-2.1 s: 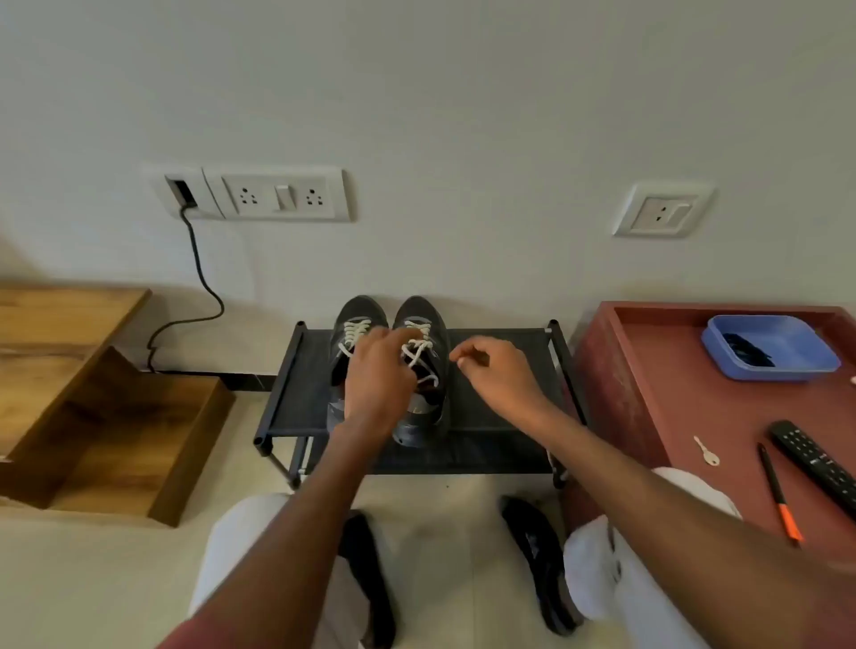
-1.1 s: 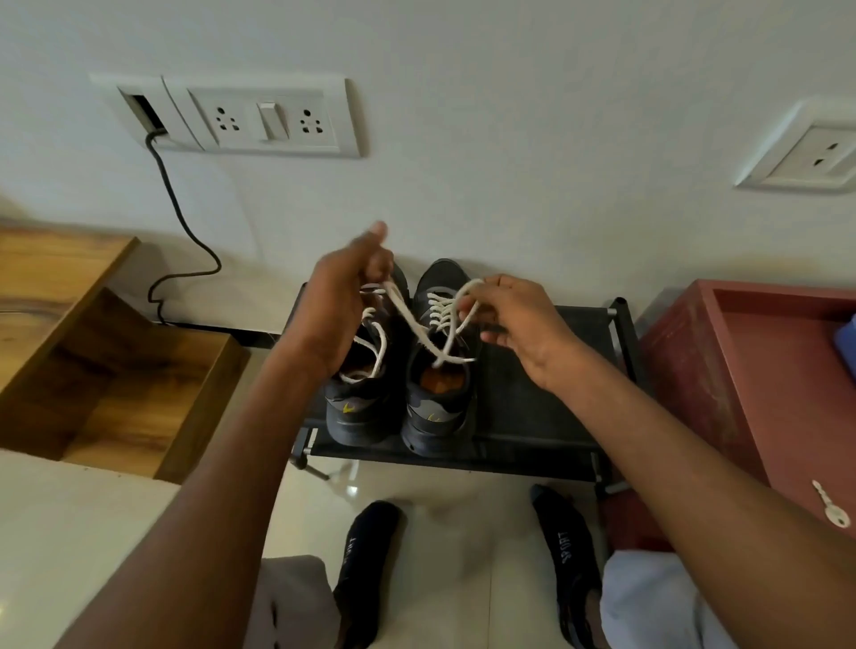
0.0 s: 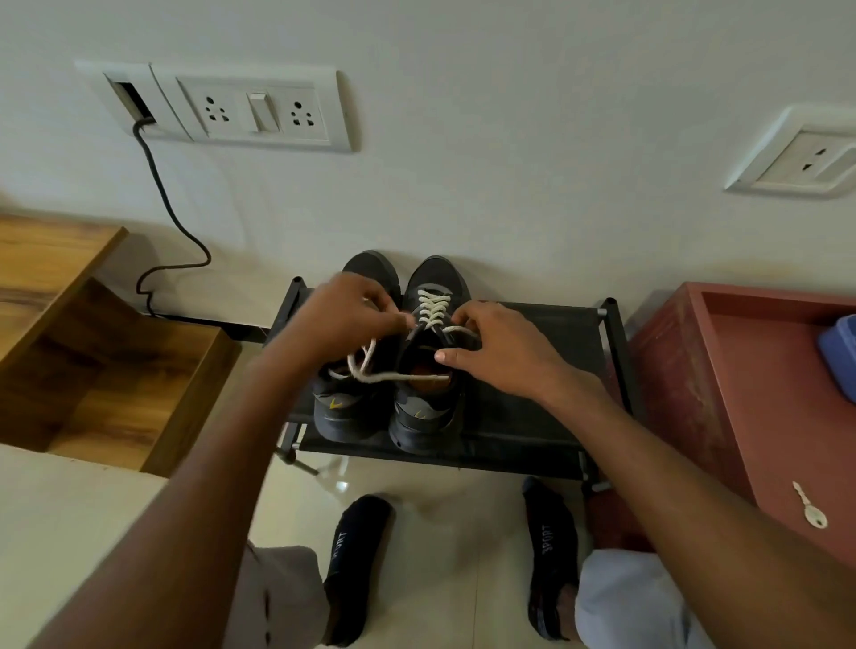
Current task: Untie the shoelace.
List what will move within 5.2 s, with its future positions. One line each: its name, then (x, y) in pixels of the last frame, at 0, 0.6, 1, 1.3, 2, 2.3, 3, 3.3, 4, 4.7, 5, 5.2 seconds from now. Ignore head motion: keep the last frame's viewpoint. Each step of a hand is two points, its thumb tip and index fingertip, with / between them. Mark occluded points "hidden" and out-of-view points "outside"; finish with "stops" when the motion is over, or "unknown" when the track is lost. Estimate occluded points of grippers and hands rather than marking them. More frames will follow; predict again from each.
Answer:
black sneaker: (429, 355) (431, 354) (432, 354) (464, 360) (451, 369) stops
white shoelace: (431, 316) (437, 315) (441, 315) (463, 315) (457, 326) (459, 324) (457, 325) (459, 325) (456, 325) (456, 326) (481, 327) (457, 325)
left hand: (408, 299)/(388, 320) (431, 350)/(412, 326) (422, 331)/(413, 330) (442, 339)/(437, 333) (438, 348)/(424, 338) (440, 349)/(426, 338) (441, 349)/(427, 338) (441, 350)/(426, 339) (443, 349)/(426, 339) (438, 349)/(426, 337) stops
right hand: (438, 353)/(453, 326) (449, 350)/(464, 343) (479, 301)/(472, 321) (472, 317)/(460, 308) (459, 324)/(456, 329) (467, 318)/(466, 328) (465, 314)/(463, 323) (464, 307)/(464, 301) (459, 329)/(457, 331) (464, 332)/(459, 334) (528, 290)/(524, 279) (466, 337)/(457, 327)

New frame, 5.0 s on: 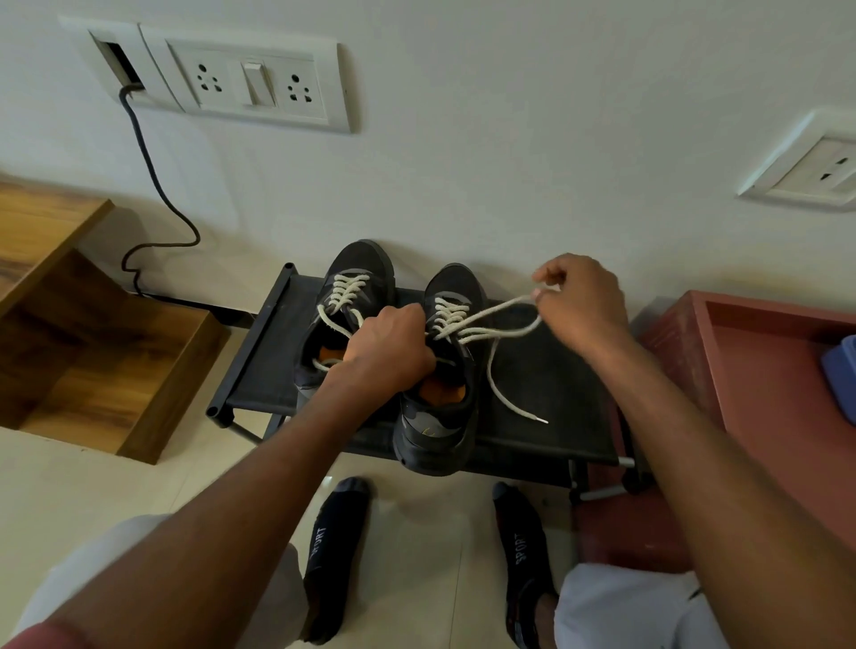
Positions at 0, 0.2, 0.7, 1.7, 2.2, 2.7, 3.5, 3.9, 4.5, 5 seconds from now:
white shoelace: (475, 325) (450, 321) (446, 320) (468, 337) (461, 328) (454, 318) (454, 328) (443, 321) (448, 329) (440, 324)
left hand: (425, 348)/(415, 334) (427, 347)/(415, 335) (424, 347)/(415, 335) (438, 362)/(447, 325) (432, 349)/(435, 327) (445, 299)/(428, 297) (457, 311)/(429, 311) (436, 333)/(415, 326) (435, 348)/(432, 329) (421, 275)/(413, 286)
right hand: (526, 289)/(522, 278) (458, 334)/(449, 323) (447, 341)/(444, 337) (454, 386)/(453, 321) (458, 368)/(455, 309) (462, 364)/(449, 304) (453, 357)/(448, 308) (448, 359)/(443, 313) stops

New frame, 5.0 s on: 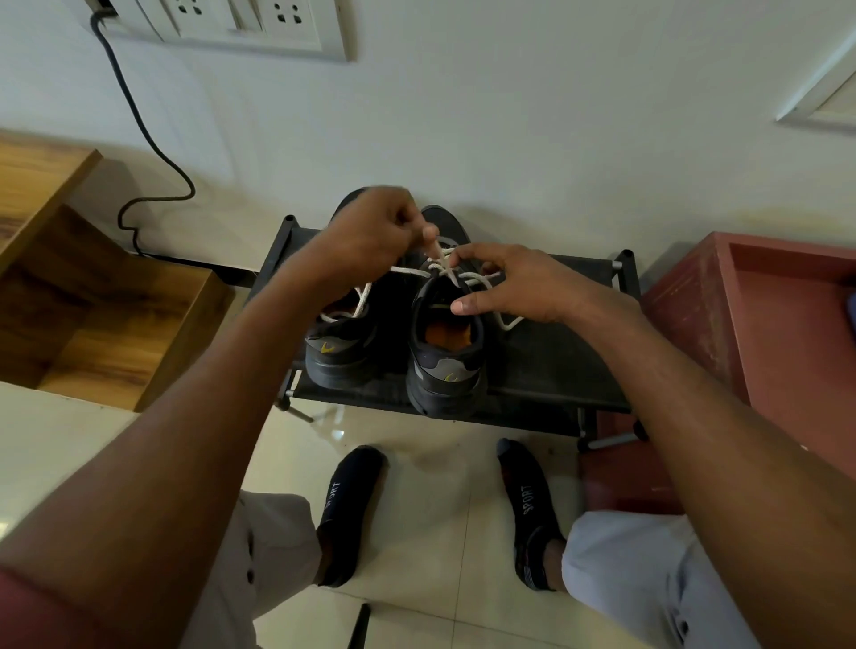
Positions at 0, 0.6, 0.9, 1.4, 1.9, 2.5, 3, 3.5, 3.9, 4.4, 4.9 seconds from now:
black sneaker: (445, 314) (443, 313) (443, 313) (443, 315) (447, 314) (446, 318) (447, 317) (463, 314) (446, 321) stops
white shoelace: (449, 270) (439, 265) (438, 265) (438, 261) (454, 262) (450, 263) (459, 263) (477, 255) (461, 263) stops
left hand: (430, 219)/(421, 231) (417, 246)/(376, 272) (368, 241)/(351, 229) (441, 318)/(418, 265) (443, 305)/(423, 271) (442, 299)/(425, 270) (446, 298)/(433, 262) (452, 296)/(440, 269) (437, 299)/(428, 256) (443, 311)/(437, 247) (443, 311)/(446, 245)
right hand: (455, 306)/(447, 260) (463, 273)/(458, 269) (461, 260)/(455, 259) (445, 271)/(440, 267) (460, 267)/(458, 263) (455, 276)/(454, 269) (460, 247)/(457, 241) (489, 218)/(481, 233) (465, 260)/(466, 261) (493, 230)/(488, 238) (461, 252)/(462, 255)

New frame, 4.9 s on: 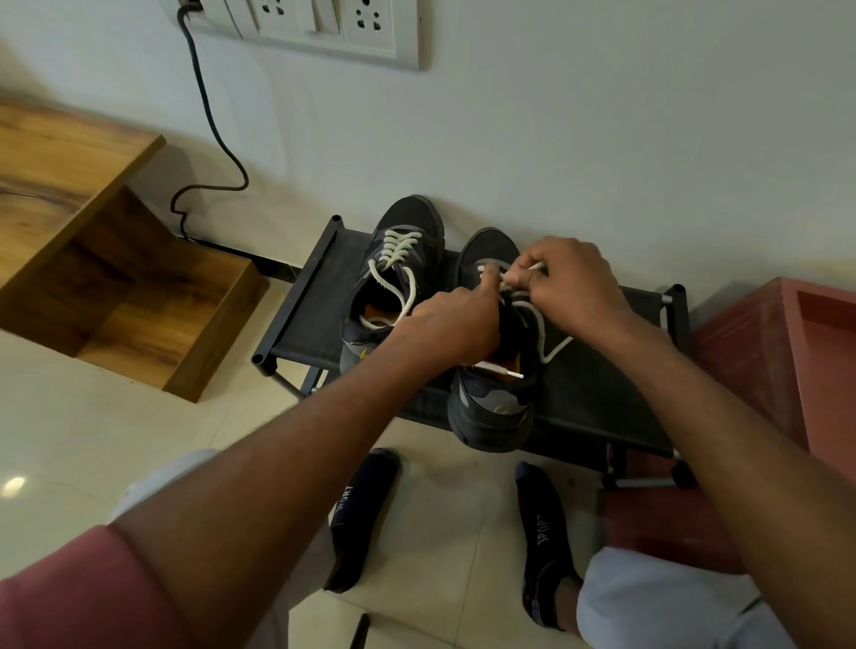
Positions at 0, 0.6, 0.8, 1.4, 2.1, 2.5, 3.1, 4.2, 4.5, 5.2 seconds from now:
white shoelace: (508, 285) (505, 285) (504, 287) (500, 284) (524, 296) (523, 296) (517, 299) (514, 297) (522, 305) (504, 285)
left hand: (487, 329)/(495, 263) (483, 327)/(478, 254) (482, 329)/(478, 257) (486, 324)/(483, 263) (478, 326)/(476, 259) (500, 308)/(505, 277) (480, 309)/(485, 301) (513, 281)/(487, 282) (509, 301)/(501, 298) (509, 239)/(488, 266)
right hand: (511, 271)/(511, 274) (503, 296)/(504, 288) (513, 278)/(511, 283) (495, 300)/(494, 296) (613, 241)/(605, 243) (522, 288)/(515, 263) (506, 344)/(499, 284) (501, 342)/(498, 293) (505, 344)/(499, 290) (521, 349)/(513, 294)

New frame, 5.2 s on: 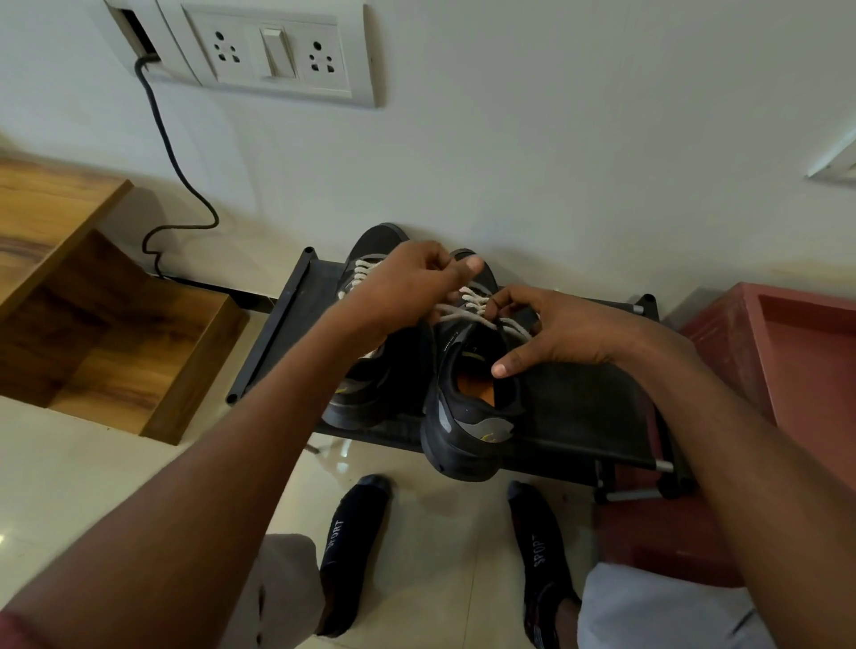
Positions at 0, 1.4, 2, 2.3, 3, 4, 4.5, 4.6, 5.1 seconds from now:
white shoelace: (472, 309) (461, 294) (462, 308) (467, 309) (454, 312) (464, 309) (472, 306) (462, 307) (479, 307)
left hand: (473, 264)/(455, 291) (410, 172)/(421, 197) (408, 258)/(392, 269) (462, 314)/(435, 302) (465, 348)/(467, 297) (466, 346)/(453, 298) (463, 346)/(446, 300) (467, 346)/(447, 301) (462, 346)/(454, 296)
right hand: (493, 372)/(483, 316) (497, 373)/(484, 319) (499, 296)/(491, 299) (481, 303)/(469, 303) (476, 310)/(465, 309) (469, 295)/(473, 292) (492, 268)/(491, 265) (465, 300)/(466, 295) (518, 249)/(516, 257)

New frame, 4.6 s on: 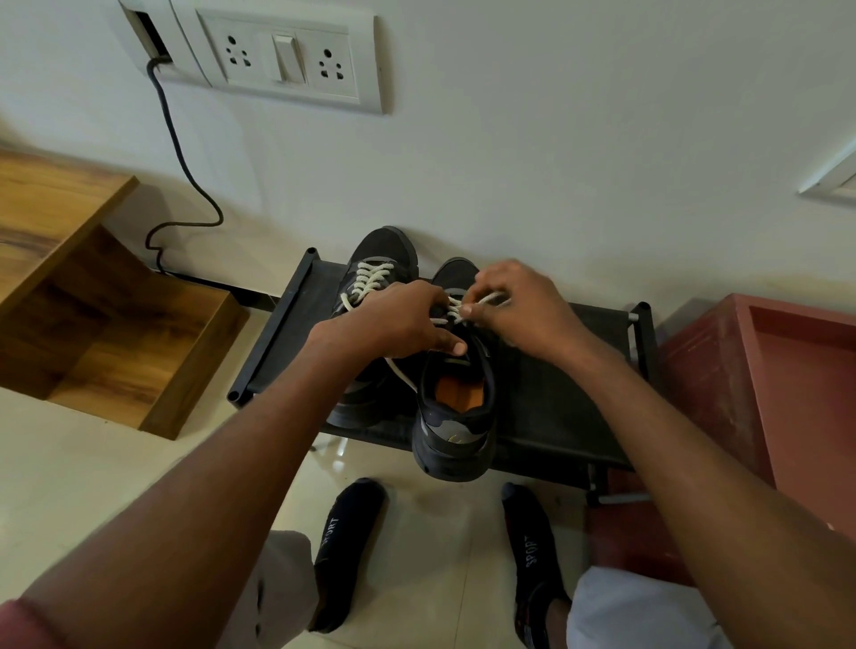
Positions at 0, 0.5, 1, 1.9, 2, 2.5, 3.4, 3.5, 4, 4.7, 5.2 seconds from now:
white shoelace: (461, 310) (478, 311) (462, 316) (477, 312) (476, 313) (459, 313) (477, 322) (477, 323) (478, 321) (485, 324) (488, 323)
left hand: (465, 349)/(447, 304) (461, 349)/(454, 300) (463, 351)/(455, 301) (453, 345)/(454, 301) (454, 346)/(454, 302) (455, 347)/(454, 301) (442, 337)/(458, 305) (440, 339)/(461, 303) (436, 333)/(464, 315) (469, 295)/(456, 295) (460, 300)/(450, 314)
right hand: (464, 304)/(466, 299) (518, 256)/(515, 264) (469, 308)/(471, 321) (506, 278)/(490, 296) (501, 271)/(494, 282) (457, 308)/(464, 315) (458, 366)/(456, 301) (457, 365)/(456, 304) (475, 362)/(461, 303) (469, 369)/(461, 311) (473, 369)/(464, 312)

